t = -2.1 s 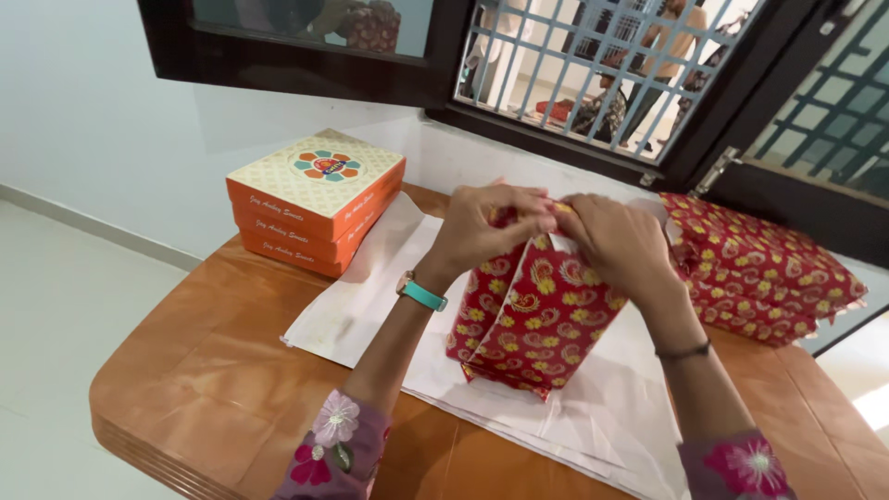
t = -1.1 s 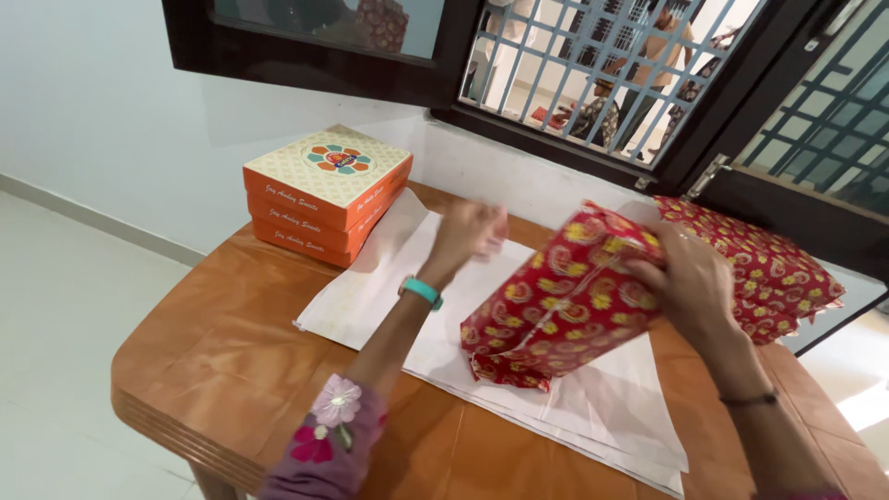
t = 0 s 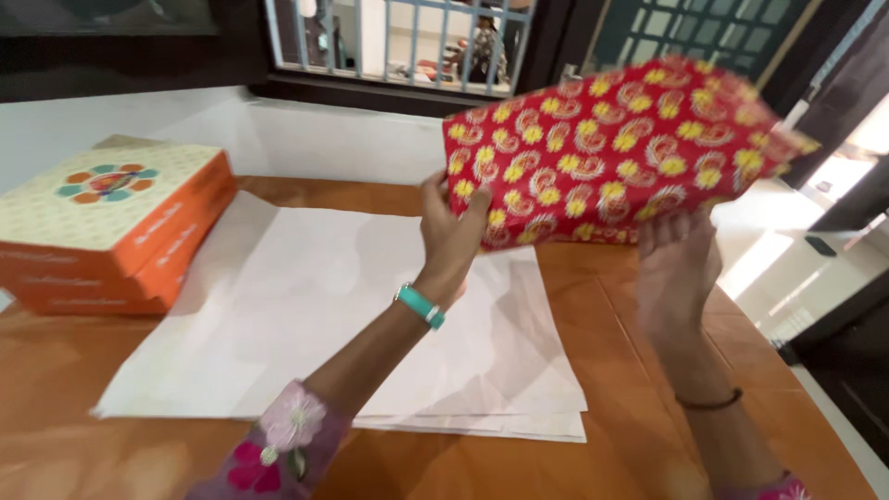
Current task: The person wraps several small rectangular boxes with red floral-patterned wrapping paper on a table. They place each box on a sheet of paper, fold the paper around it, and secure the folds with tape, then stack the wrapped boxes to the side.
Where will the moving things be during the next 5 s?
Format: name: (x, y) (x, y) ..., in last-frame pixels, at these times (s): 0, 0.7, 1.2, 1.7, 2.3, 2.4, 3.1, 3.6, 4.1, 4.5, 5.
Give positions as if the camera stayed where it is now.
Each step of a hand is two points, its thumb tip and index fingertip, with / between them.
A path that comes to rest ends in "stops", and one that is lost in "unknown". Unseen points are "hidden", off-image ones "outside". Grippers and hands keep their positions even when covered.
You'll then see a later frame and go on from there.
box wrapped in red floral paper: (611, 153) (589, 167) (452, 150) (418, 157) (434, 171) (445, 185) (628, 147) (650, 126) (613, 150) stops
red floral wrapping sheet with white back: (347, 312) (347, 312) (347, 312) (347, 312) (347, 312) (347, 312) (347, 312) (347, 312) (347, 312) (386, 327) (380, 327)
left hand: (485, 186)/(454, 171) (471, 204)/(436, 173) (366, 193)/(334, 157) (350, 187)/(319, 150) (366, 196)/(331, 156) (370, 200)/(336, 168) (568, 138)/(557, 134) (600, 119)/(581, 146) (487, 223)/(467, 197) (355, 312)/(333, 285) (351, 312)/(331, 286)
right hand: (711, 233)/(691, 196) (716, 184)/(695, 177) (629, 163)/(635, 154) (591, 160)/(621, 112) (593, 169)/(585, 145) (604, 191)/(590, 170) (720, 169)/(691, 176) (723, 144)/(710, 176) (566, 228)/(598, 217) (449, 333)/(469, 301) (476, 322)/(490, 298)

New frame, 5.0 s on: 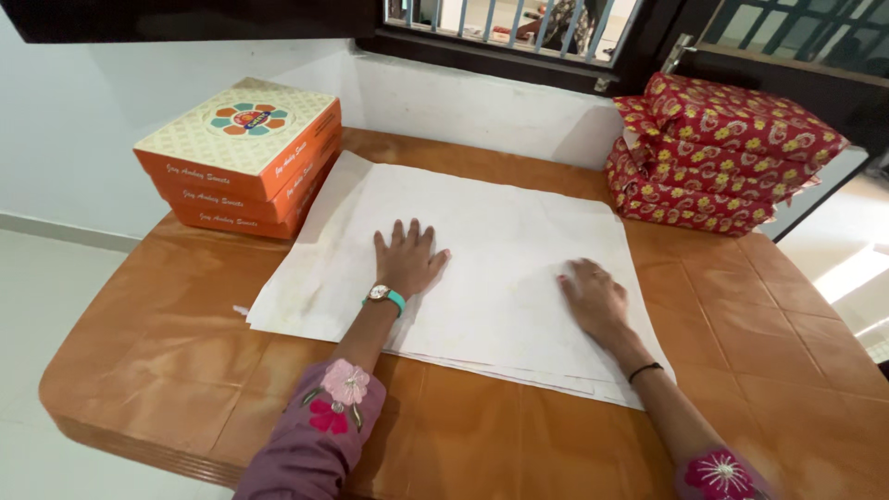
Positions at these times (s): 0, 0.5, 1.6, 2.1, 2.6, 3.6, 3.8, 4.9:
cream and orange sweets box: (243, 136) (243, 136) (243, 136) (244, 133) (240, 130) (470, 256) (475, 257) (484, 258)
left hand: (446, 254)/(428, 229) (447, 253)/(429, 228) (416, 236)/(398, 202) (272, 190)/(260, 164) (278, 182)/(276, 155) (422, 229)/(411, 219) (429, 243)/(415, 232) (434, 247)/(429, 229)
right hand: (561, 281)/(576, 261) (628, 309)/(651, 312) (543, 315)/(548, 277) (536, 318)/(537, 285) unknown

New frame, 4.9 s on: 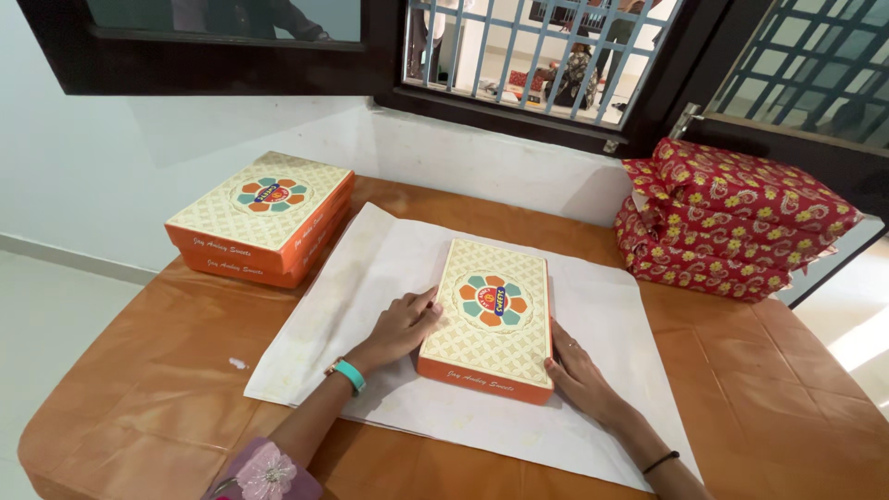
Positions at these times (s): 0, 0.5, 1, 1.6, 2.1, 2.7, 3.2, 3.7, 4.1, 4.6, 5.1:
red floral wrapping sheet with white back: (479, 331) (479, 331) (479, 331) (479, 331) (479, 331) (479, 331) (479, 331) (494, 327) (495, 313) (492, 328) (491, 311)
left hand: (441, 307)/(436, 286) (443, 321)/(437, 296) (443, 323)/(437, 299) (442, 323)/(436, 298) (443, 324)/(438, 302) (444, 323)/(440, 307) (439, 311)/(435, 298) (333, 289)/(324, 280) (333, 278)/(331, 272) (454, 239)/(451, 208) (502, 238)/(494, 240)
right hand: (547, 360)/(553, 318) (547, 360)/(555, 320) (548, 359)/(557, 321) (548, 359)/(555, 319) (557, 362)/(555, 324) (558, 364)/(554, 324) (560, 349)/(568, 326) (636, 356)/(664, 338) (641, 333)/(657, 337) (577, 257)/(576, 267) (467, 300)/(471, 271)

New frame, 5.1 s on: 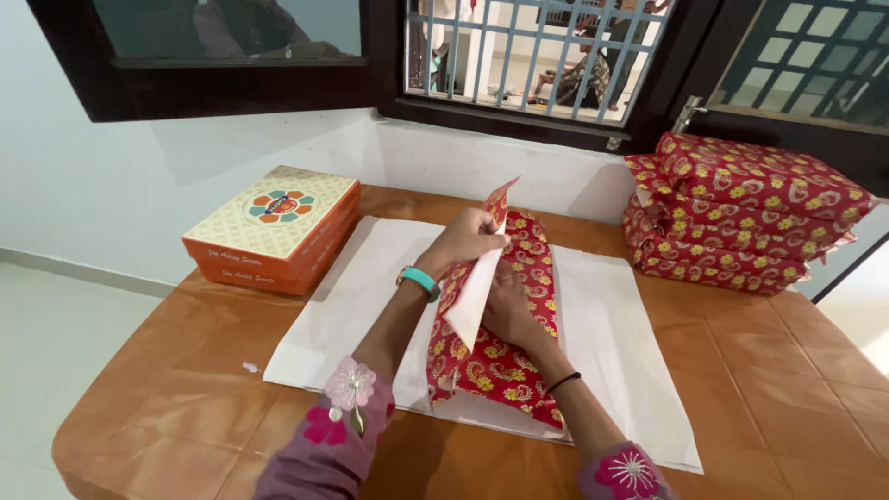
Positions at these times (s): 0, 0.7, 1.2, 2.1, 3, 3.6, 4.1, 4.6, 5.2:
cream and orange sweets box: (500, 312) (500, 312) (500, 312) (530, 263) (505, 270) (504, 275) (497, 285) (507, 289) (505, 295)
red floral wrapping sheet with white back: (497, 312) (508, 311) (503, 314) (531, 263) (508, 270) (507, 275) (503, 280) (511, 287) (508, 295)
left hand: (506, 240)/(498, 242) (529, 303)/(529, 290) (538, 299)/(532, 297) (497, 246)/(471, 217) (469, 216)/(472, 180) (477, 191)/(462, 209) (478, 198)/(464, 152) (483, 217)/(491, 201) (474, 236)/(494, 217)
right hand: (475, 303)/(479, 275) (536, 267)/(548, 266) (539, 287)/(553, 273) (573, 247)/(605, 216) (536, 273)/(589, 189) (583, 211)/(597, 223) (590, 209)/(605, 190) (591, 227)/(588, 197) (583, 248)/(580, 226)

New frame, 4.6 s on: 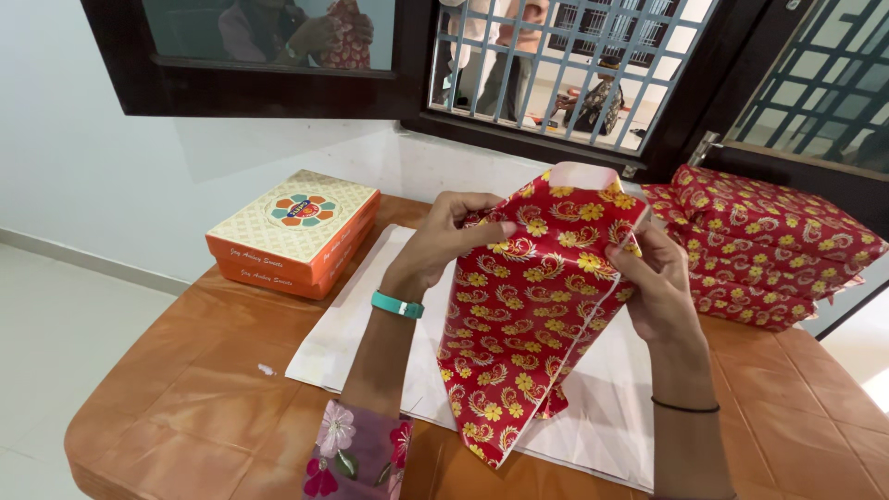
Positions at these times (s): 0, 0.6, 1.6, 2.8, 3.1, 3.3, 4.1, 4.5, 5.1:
cream and orange sweets box: (535, 308) (533, 314) (528, 307) (509, 294) (477, 243) (529, 260) (544, 287) (548, 285) (563, 284)
red floral wrapping sheet with white back: (535, 306) (533, 314) (528, 310) (507, 293) (468, 242) (528, 259) (541, 278) (548, 281) (560, 277)
left hand: (511, 235)/(518, 220) (500, 254)/(523, 236) (524, 244)/(518, 236) (566, 254)/(518, 194) (596, 320)/(587, 318) (586, 343)/(589, 337) (606, 374)/(588, 362) (700, 193)/(637, 200) (721, 131)/(725, 100)
right hand: (614, 252)/(611, 223) (604, 272)/(603, 251) (583, 249)/(602, 229) (591, 282)/(622, 251) (647, 301)/(651, 277) (616, 282)/(615, 246) (575, 265)/(609, 237) (583, 256)/(628, 230) (591, 251)/(611, 233)

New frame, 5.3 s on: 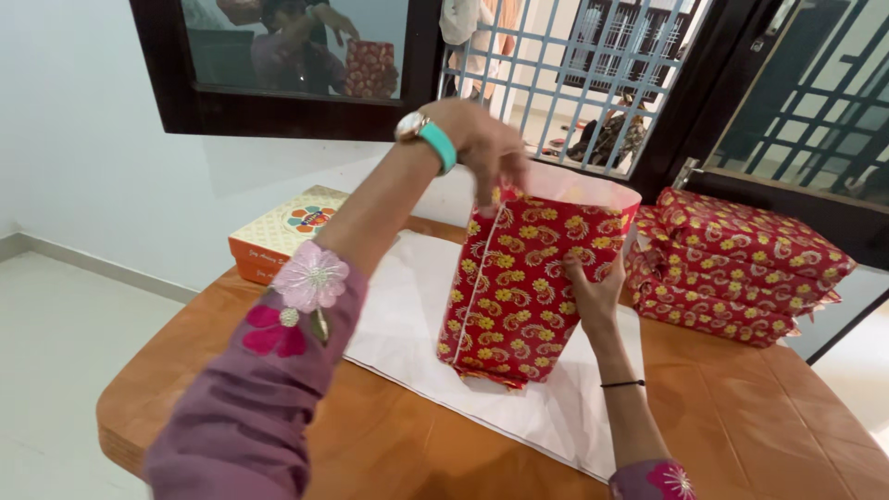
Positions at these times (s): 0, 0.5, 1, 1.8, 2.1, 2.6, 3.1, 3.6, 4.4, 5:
cream and orange sweets box: (528, 285) (526, 282) (518, 277) (523, 288) (520, 292) (517, 295) (514, 301) (506, 295) (513, 302) (578, 346)
red floral wrapping sheet with white back: (528, 281) (526, 278) (518, 273) (523, 284) (520, 289) (517, 295) (514, 301) (506, 295) (513, 302) (578, 346)
left hand: (485, 219)/(518, 199) (476, 159)/(471, 141) (503, 225)/(491, 199) (496, 210)/(493, 184) (496, 219)/(506, 209) (505, 239)/(514, 230) (503, 276)/(516, 242) (502, 224)/(510, 208) (438, 231)/(452, 218) (510, 356)/(526, 382)
right hand: (566, 258)/(588, 245) (563, 259)/(626, 235) (569, 251)/(608, 233) (594, 239)/(602, 223) (592, 248)/(590, 227) (579, 258)/(578, 239) (575, 284)/(570, 252) (562, 234)/(560, 222) (568, 267)/(546, 244) (691, 328)/(698, 303)

